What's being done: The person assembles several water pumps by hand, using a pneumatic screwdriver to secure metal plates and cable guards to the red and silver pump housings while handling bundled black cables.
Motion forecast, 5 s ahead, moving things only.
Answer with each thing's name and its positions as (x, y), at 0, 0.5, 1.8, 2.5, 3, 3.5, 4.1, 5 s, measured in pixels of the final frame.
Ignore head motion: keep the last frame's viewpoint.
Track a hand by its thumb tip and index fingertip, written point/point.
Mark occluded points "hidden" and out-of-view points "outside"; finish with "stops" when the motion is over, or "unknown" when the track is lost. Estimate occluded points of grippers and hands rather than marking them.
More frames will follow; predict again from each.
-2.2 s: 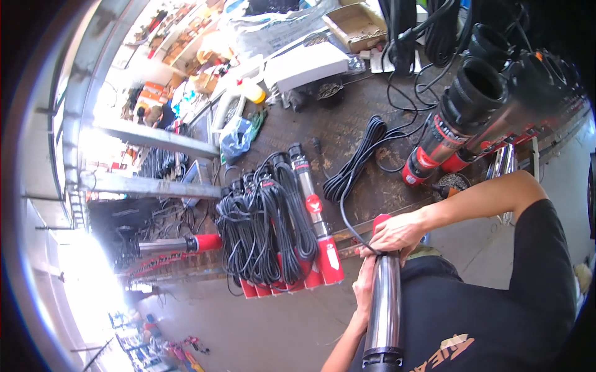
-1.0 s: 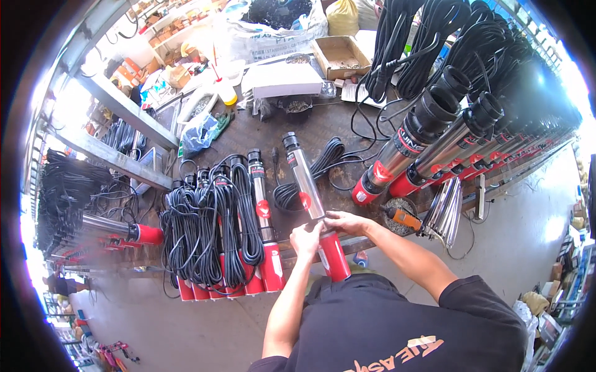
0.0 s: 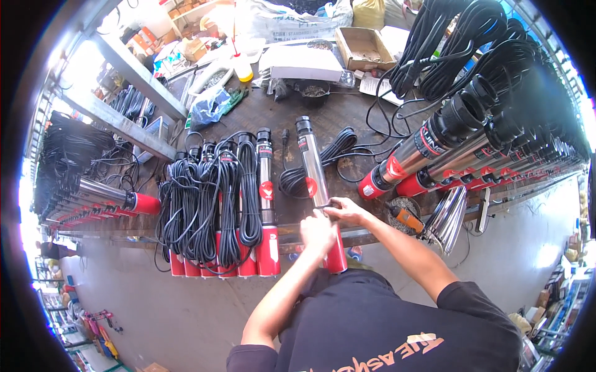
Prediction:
left hand: (335, 225)/(319, 216) (345, 212)/(323, 207) (335, 218)/(324, 209) stops
right hand: (325, 213)/(324, 209) (374, 217)/(377, 210) (396, 228)/(396, 227) (397, 226)/(400, 225) (342, 212)/(338, 212) (395, 223)/(391, 217) (399, 230)/(398, 228) (337, 212)/(336, 212)

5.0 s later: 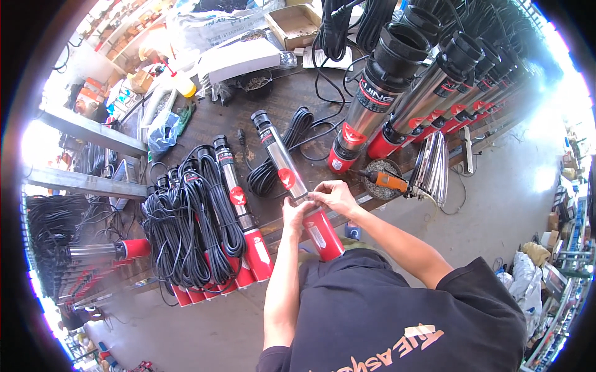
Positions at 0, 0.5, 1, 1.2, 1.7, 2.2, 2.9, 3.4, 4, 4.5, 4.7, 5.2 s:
orange pneumatic screwdriver: (388, 181) (388, 181) (392, 182) (396, 182) (397, 197) (343, 182) (343, 178) (343, 179) (319, 238) (323, 235) (314, 235) (330, 190)
right hand: (313, 195)/(313, 195) (309, 192)/(316, 190) (388, 171)/(376, 179) (390, 171)/(383, 178) (380, 189)/(386, 166) (323, 178)/(330, 170) (325, 177)/(331, 170) (324, 177)/(331, 171) (308, 235)/(304, 224) (321, 217)/(318, 194) (317, 220)/(314, 197) (319, 185)/(320, 174)

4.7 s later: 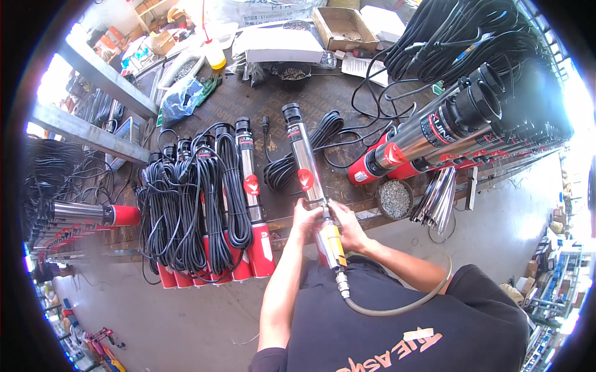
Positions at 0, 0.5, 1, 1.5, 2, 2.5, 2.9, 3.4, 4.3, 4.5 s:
orange pneumatic screwdriver: (331, 242) (363, 201) (365, 194) (359, 195) (403, 227) (418, 261) (424, 263) (434, 251) (416, 232) (407, 232)
left hand: (321, 209)/(313, 200) (328, 208)/(315, 198) (328, 207)/(315, 198) (323, 206)/(312, 199) (333, 186)/(326, 169) (345, 184)/(343, 181) (388, 198)/(391, 196) (381, 193)/(382, 196) (357, 206)/(361, 210) (347, 210)/(351, 214)
right hand: (328, 226)/(330, 202) (342, 193)/(346, 183) (343, 191)/(346, 183) (336, 192)/(340, 188) (386, 214)/(395, 208) (407, 247)/(415, 244) (413, 247)/(422, 243) (421, 236)/(430, 231) (399, 221)/(408, 211) (387, 222)/(396, 212)

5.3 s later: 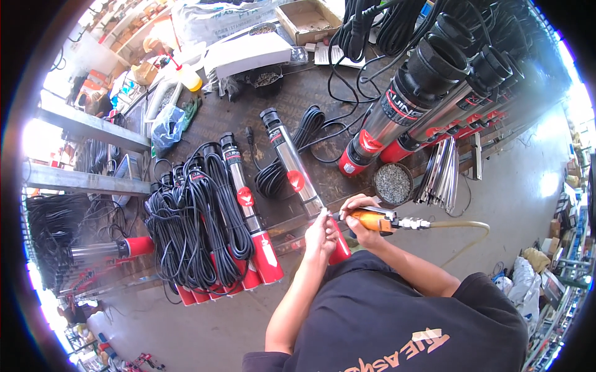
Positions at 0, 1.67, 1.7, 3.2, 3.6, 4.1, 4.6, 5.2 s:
orange pneumatic screwdriver: (372, 220) (361, 195) (360, 194) (319, 153) (309, 137) (311, 124) (305, 99) (328, 122)
left hand: (323, 209)/(327, 215) (324, 198)/(312, 206) (325, 201)/(313, 209) (287, 163)/(295, 165) (288, 140)/(293, 147) (292, 139)/(291, 138) (294, 138)/(297, 134) (278, 185)/(278, 180)
right hand: (347, 216)/(352, 208) (347, 188)/(348, 182) (346, 189)/(346, 183) (300, 154)/(296, 136) (290, 140)/(288, 126) (293, 127)/(291, 116) (285, 110)/(286, 103) (310, 120)/(311, 111)

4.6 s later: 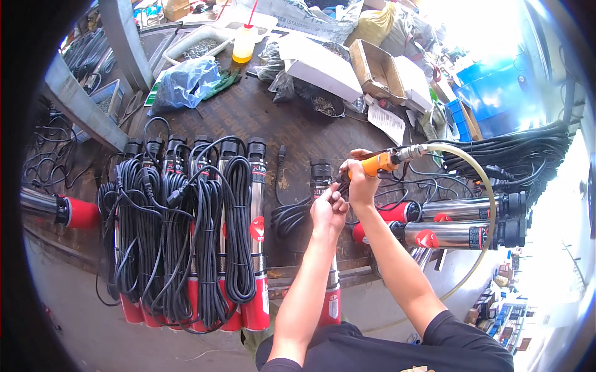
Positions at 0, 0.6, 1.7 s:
orange pneumatic screwdriver: (376, 165) (378, 194) (395, 216)
left hand: (330, 187)/(336, 186) (290, 226)/(289, 219) (326, 197)/(334, 204)
right hand: (350, 162)/(353, 154) (361, 182)/(367, 174) (372, 207)/(375, 192)

